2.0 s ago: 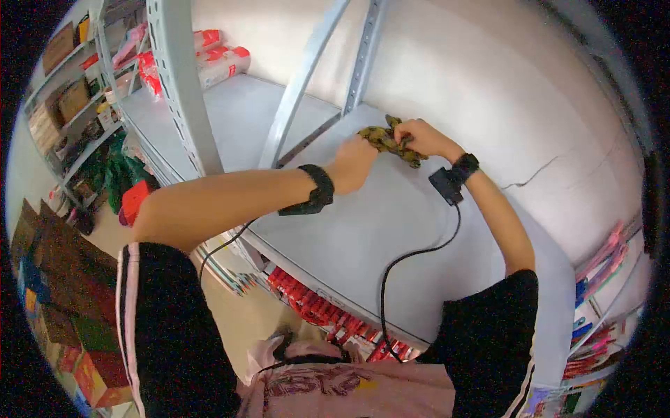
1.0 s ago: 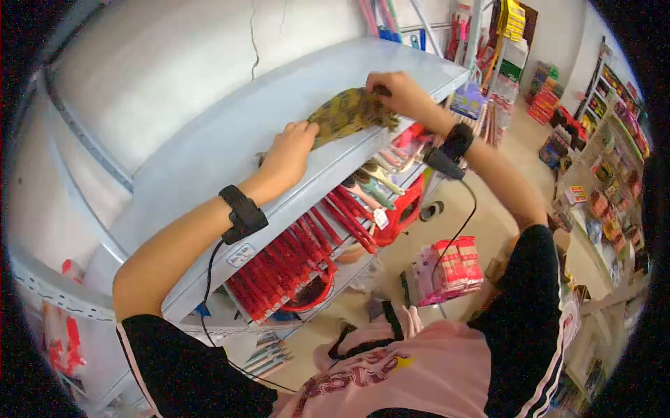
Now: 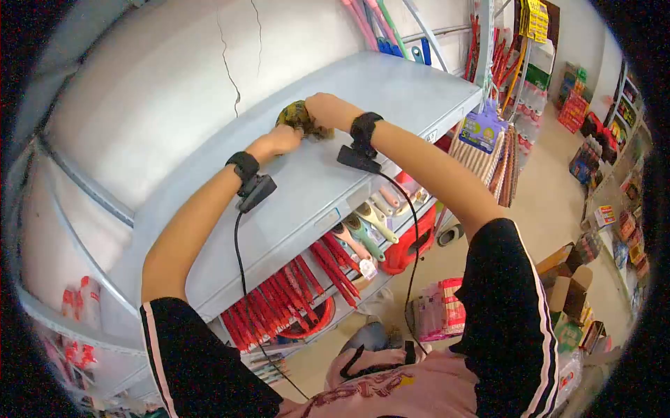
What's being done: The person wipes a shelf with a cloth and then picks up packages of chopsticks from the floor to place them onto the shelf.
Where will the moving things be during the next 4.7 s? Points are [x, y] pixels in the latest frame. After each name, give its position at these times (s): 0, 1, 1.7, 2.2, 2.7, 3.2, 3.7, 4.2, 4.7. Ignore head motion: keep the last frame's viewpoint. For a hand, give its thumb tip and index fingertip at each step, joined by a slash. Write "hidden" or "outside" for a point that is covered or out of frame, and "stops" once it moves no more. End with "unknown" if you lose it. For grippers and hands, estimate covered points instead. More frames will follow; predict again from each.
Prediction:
olive green patterned cloth: [299, 117] [323, 72] [358, 57] [425, 83] [468, 113] outside outside [473, 36] outside
left hand: [298, 137]/[294, 138] [324, 85]/[318, 92] [361, 69]/[361, 71] [411, 98]/[407, 96] [425, 112]/[441, 108] outside outside [437, 44]/[442, 41] outside
right hand: [312, 115]/[313, 113] [334, 64]/[334, 62] [368, 53]/[368, 52] [444, 81]/[446, 81] [501, 134]/[499, 131] [508, 10]/[507, 6] outside [493, 36]/[489, 29] outside

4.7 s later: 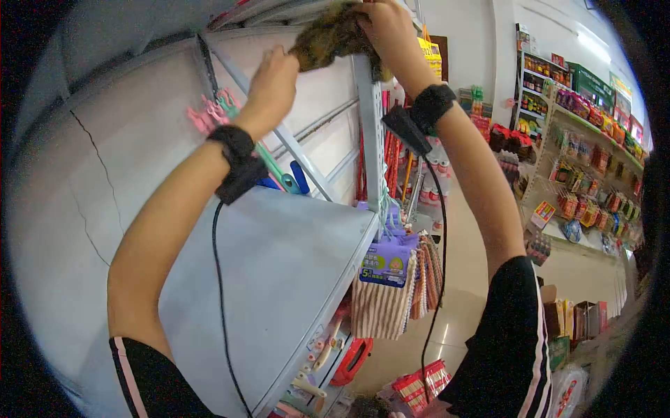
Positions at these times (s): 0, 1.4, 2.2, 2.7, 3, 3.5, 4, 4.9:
olive green patterned cloth: [331, 37] [357, 92] [365, 195] [311, 183] [255, 147] [248, 112] [311, 181] [204, 79]
left hand: [285, 73]/[286, 68] [346, 160]/[357, 132] [344, 209]/[349, 207] [272, 213]/[284, 199] [220, 207]/[225, 160] [231, 154]/[234, 137] [289, 208]/[302, 197] [171, 114]/[184, 93]
right hand: [364, 12]/[361, 9] [372, 71]/[367, 59] [383, 205]/[381, 194] [339, 184]/[336, 173] [278, 125]/[276, 118] [260, 91]/[260, 86] [330, 169]/[328, 167] [225, 45]/[224, 44]

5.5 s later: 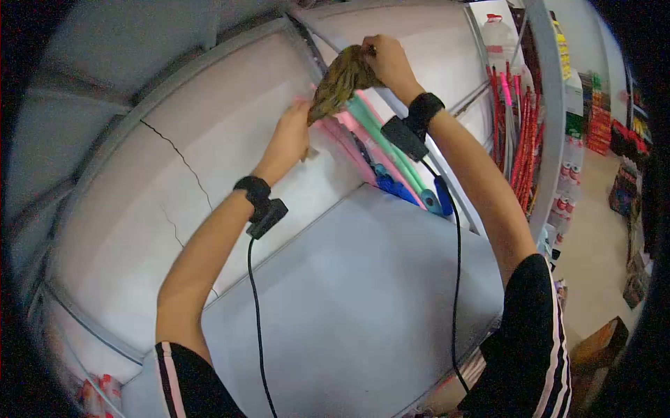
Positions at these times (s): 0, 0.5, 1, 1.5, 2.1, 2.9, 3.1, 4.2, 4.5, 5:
olive green patterned cloth: [341, 80] [331, 81] [270, 120] [133, 174] [148, 149] [142, 151] [121, 168] [159, 137] [129, 163] [109, 184]
left hand: [304, 119]/[316, 99] [269, 96]/[277, 75] [213, 136]/[218, 119] [105, 211]/[105, 195] [116, 187]/[116, 170] [117, 179]/[113, 169] [103, 204]/[100, 193] [154, 162]/[132, 147] [126, 181]/[108, 167] [117, 198]/[101, 184]
right hand: [364, 52]/[366, 46] [374, 65]/[370, 58] [307, 97]/[297, 92] [149, 149]/[142, 147] [175, 125]/[167, 122] [170, 127]/[157, 123] [148, 149]/[135, 139] [189, 110]/[177, 105] [152, 146]/[144, 141] [120, 172]/[110, 169]

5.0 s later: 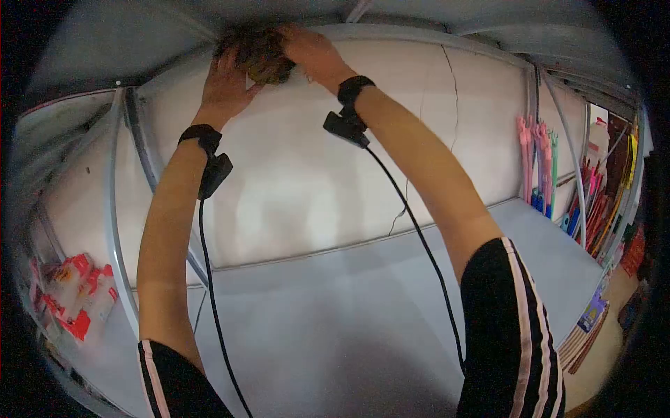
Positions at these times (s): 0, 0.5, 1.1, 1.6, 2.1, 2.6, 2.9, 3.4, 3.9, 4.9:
olive green patterned cloth: [263, 56] [358, 56] [314, 61] [239, 70] [177, 97] [229, 79] [313, 62] [395, 60] [433, 60] [489, 61]
left hand: [263, 81]/[245, 51] [340, 82]/[318, 40] [277, 91]/[270, 58] [226, 95]/[218, 60] [179, 122]/[164, 85] [209, 116]/[189, 81] [284, 101]/[270, 60] [362, 86]/[355, 46] [406, 74]/[400, 43] [464, 82]/[461, 51]
right hand: [294, 51]/[282, 38] [407, 49]/[391, 33] [361, 44]/[343, 29] [258, 51]/[244, 34] [184, 86]/[172, 74] [261, 61]/[251, 49] [351, 45]/[332, 32] [426, 55]/[416, 48] [458, 62]/[452, 51] [508, 72]/[510, 59]

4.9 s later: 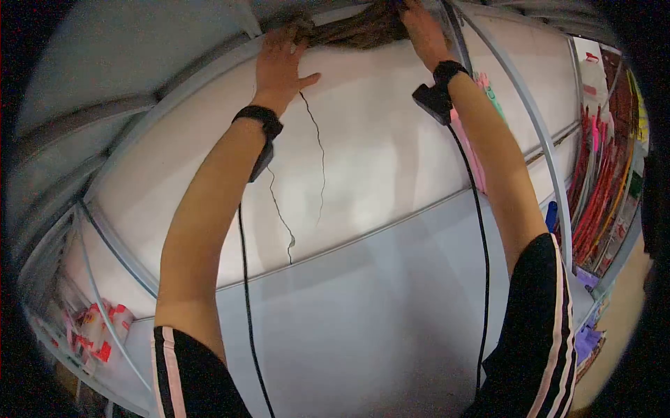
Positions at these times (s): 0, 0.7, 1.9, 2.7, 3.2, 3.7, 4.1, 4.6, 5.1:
olive green patterned cloth: [358, 27] [254, 75] [345, 39] [294, 62] [300, 245] [314, 333] [247, 368] [171, 408] outside
left hand: [317, 74]/[303, 38] [242, 116]/[226, 71] [302, 89]/[289, 46] [272, 86]/[255, 45] [253, 277]/[241, 231] [238, 367]/[234, 346] [207, 400]/[204, 376] outside/[145, 408] outside
right hand: [405, 26]/[402, 7] [282, 60]/[274, 53] [388, 23]/[376, 8] [326, 53]/[316, 40] [338, 219]/[330, 216] [340, 313]/[330, 295] [290, 363]/[284, 348] outside outside

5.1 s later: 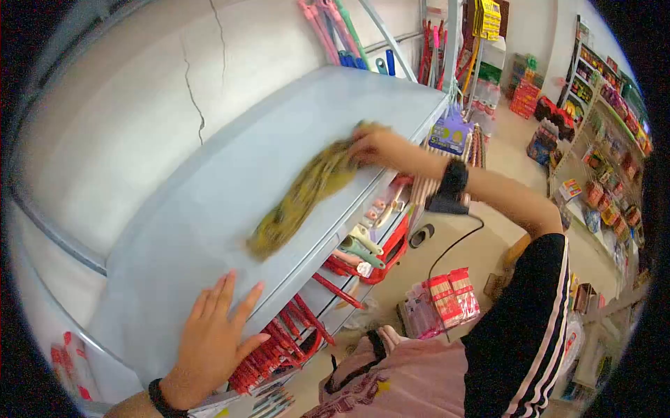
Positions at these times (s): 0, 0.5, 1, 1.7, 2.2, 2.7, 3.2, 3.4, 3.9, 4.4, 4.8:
olive green patterned cloth: [312, 188] [374, 116] [255, 331] [321, 399] [412, 384] [392, 373] outside outside outside outside hidden
left hand: [266, 336]/[254, 287] [308, 343]/[299, 303] outside/[224, 405] outside outside outside outside outside outside outside unknown
right hand: [360, 162]/[350, 156] [408, 126]/[406, 119] [270, 359]/[264, 351] [323, 396]/[323, 392] [414, 381]/[404, 381] [379, 384]/[381, 381] outside outside outside outside unknown

